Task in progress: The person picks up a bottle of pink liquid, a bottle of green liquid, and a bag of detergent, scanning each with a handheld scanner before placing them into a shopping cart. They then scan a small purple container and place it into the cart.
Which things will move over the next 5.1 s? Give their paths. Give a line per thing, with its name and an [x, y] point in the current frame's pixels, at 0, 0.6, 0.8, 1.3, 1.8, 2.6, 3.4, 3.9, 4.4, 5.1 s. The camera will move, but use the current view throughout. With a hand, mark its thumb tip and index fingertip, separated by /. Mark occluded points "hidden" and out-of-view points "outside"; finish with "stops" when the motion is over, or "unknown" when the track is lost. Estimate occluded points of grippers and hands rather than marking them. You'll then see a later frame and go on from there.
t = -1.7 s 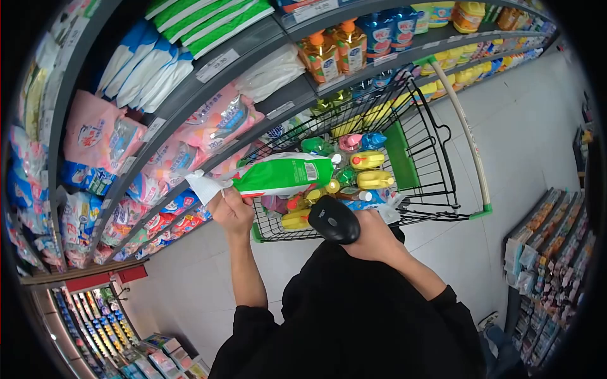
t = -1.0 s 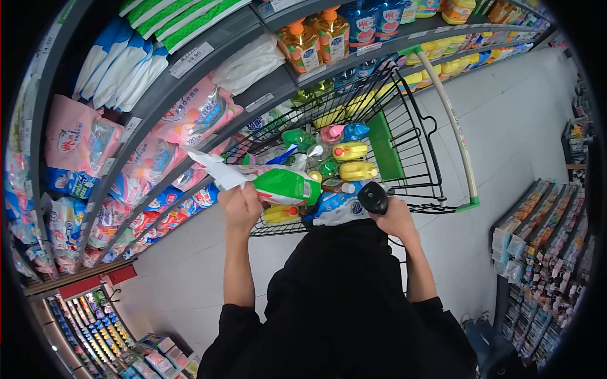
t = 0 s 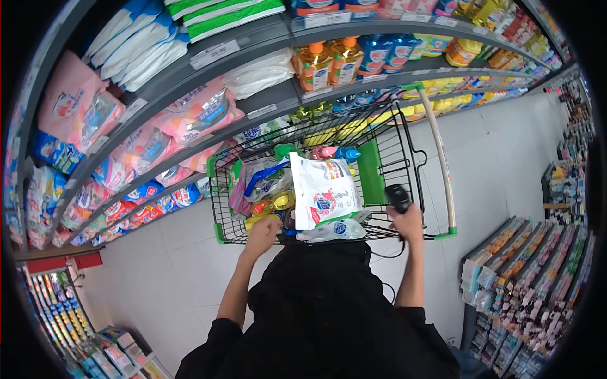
black handheld barcode scanner: [397, 197] [430, 137] [431, 134] [432, 138] [420, 143] [421, 138] [405, 145] [396, 145] [380, 167] [364, 201]
black and green shopping cart: [327, 175] [327, 175] [327, 175] [327, 175] [311, 186] [317, 182] [309, 178] [295, 184] [280, 206] [262, 225]
left hand: [277, 224]/[279, 222] outside outside outside outside outside [124, 338]/[130, 325] [144, 341]/[151, 332] [190, 354]/[189, 355] outside
right hand: [390, 209]/[397, 214] [422, 146]/[435, 146] [422, 144]/[436, 147] [424, 146]/[435, 146] [418, 156]/[425, 145] [413, 149]/[419, 148] [394, 157]/[403, 159] [387, 155]/[395, 156] [372, 178]/[376, 180] [354, 209]/[360, 213]

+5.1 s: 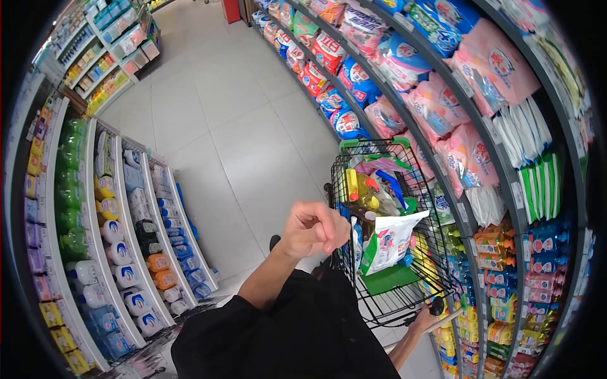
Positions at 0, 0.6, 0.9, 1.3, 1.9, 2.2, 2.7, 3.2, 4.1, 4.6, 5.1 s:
black handheld barcode scanner: [436, 306] [437, 297] [436, 285] [436, 274] [432, 268] [429, 263] [426, 252] [423, 243] [413, 222] [410, 207] [408, 191]
black and green shopping cart: [389, 232] [346, 214] [340, 202] [336, 198] [329, 189] [322, 185] [316, 177] [319, 166] [332, 133] [343, 108] [339, 97]
left hand: [325, 230]/[328, 238] [219, 159]/[248, 160] [211, 154]/[257, 145] [204, 165]/[232, 153] [219, 164]/[229, 169] [206, 156]/[219, 170] [205, 159]/[210, 171] [223, 157]/[228, 157] [219, 129]/[223, 125] [256, 101]/[259, 103] [257, 78]/[258, 89]
right hand: [427, 302]/[426, 306] [424, 296]/[423, 301] [424, 285]/[422, 290] [424, 276]/[425, 281] [419, 271]/[419, 274] [415, 267]/[415, 271] [414, 256]/[416, 261] [410, 247]/[413, 252] [400, 224]/[404, 227] [398, 207]/[402, 211] [395, 192]/[400, 198]

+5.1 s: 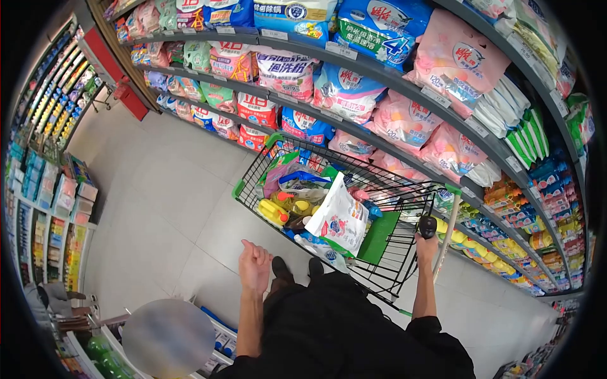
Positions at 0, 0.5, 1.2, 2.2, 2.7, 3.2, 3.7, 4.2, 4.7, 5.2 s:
left hand: [244, 242]/[256, 253] [273, 244]/[273, 241] [280, 233]/[287, 231] [279, 241]/[287, 238] [287, 250]/[286, 236] [280, 244]/[283, 250] [279, 248]/[285, 248] [260, 244]/[279, 267] [253, 241]/[262, 271] [245, 285]/[303, 294]

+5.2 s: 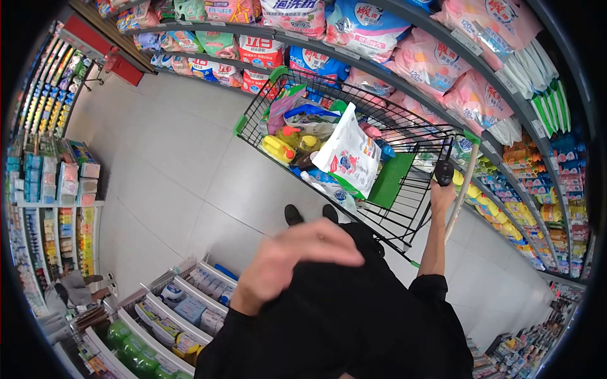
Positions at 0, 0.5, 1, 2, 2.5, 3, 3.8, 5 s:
black handheld barcode scanner: [444, 172] [444, 172] [444, 172] [444, 171] [444, 173] [445, 173] [444, 173] [451, 275]
left hand: [276, 264]/[348, 264] outside outside outside [424, 365]/[424, 357] [350, 337]/[354, 345] [335, 334]/[313, 330] [452, 300]/[456, 288]
right hand: [436, 180]/[441, 179] [435, 180]/[442, 179] [435, 180]/[441, 179] [435, 179]/[441, 180] [436, 180]/[443, 180] [439, 182]/[444, 179] [437, 182]/[442, 180] [490, 313]/[501, 298]

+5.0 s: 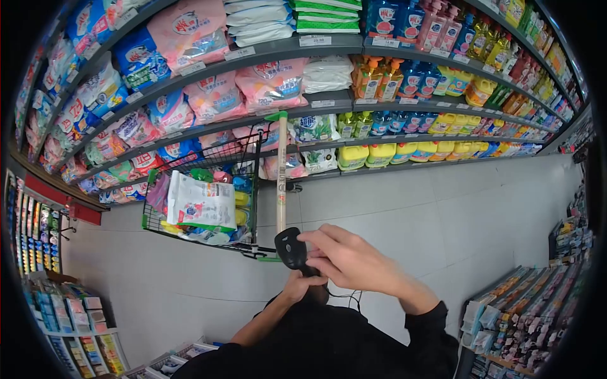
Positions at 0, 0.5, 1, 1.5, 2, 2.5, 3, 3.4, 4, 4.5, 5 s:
black handheld barcode scanner: [292, 249] [288, 176] [296, 136] [296, 107] [271, 110] [270, 113] [272, 115] [269, 110] [272, 116] stops
left hand: [323, 275]/[324, 259] [326, 193]/[322, 173] [330, 142]/[322, 129] [329, 107]/[318, 98] [304, 106]/[293, 100] stops
right hand: [311, 269]/[302, 241] [257, 142]/[270, 130] [323, 34]/[326, 31] [359, 5]/outside outside outside outside outside/[279, 8] [279, 21]/[279, 19] [279, 40]/[281, 29] [296, 36]/[286, 35]

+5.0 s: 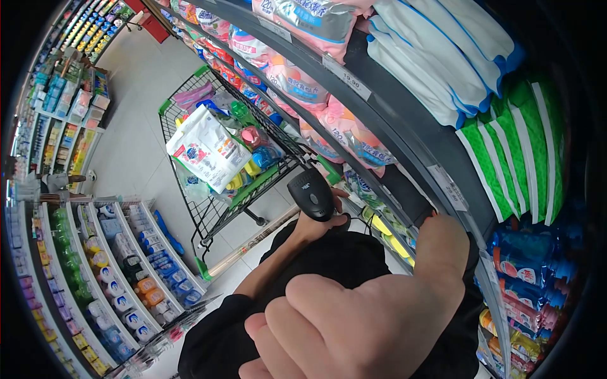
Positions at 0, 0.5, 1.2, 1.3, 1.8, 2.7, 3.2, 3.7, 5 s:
black handheld barcode scanner: [312, 194] [310, 194] [307, 188] [312, 188] [327, 213] [335, 256] [375, 285] [385, 310] [390, 305]
left hand: [344, 221]/[345, 197] [344, 223]/[345, 199] [326, 233]/[342, 196] [335, 233]/[347, 193] [355, 254]/[358, 214] [331, 305]/[325, 269] outside outside outside
right hand: [386, 261]/[342, 287] [316, 322]/[295, 328] [324, 237]/[323, 219] [327, 244]/[327, 227] [345, 253]/[347, 248] [325, 267]/[327, 254] [360, 294]/[372, 291] [372, 314]/[378, 318] [381, 311]/[386, 311]

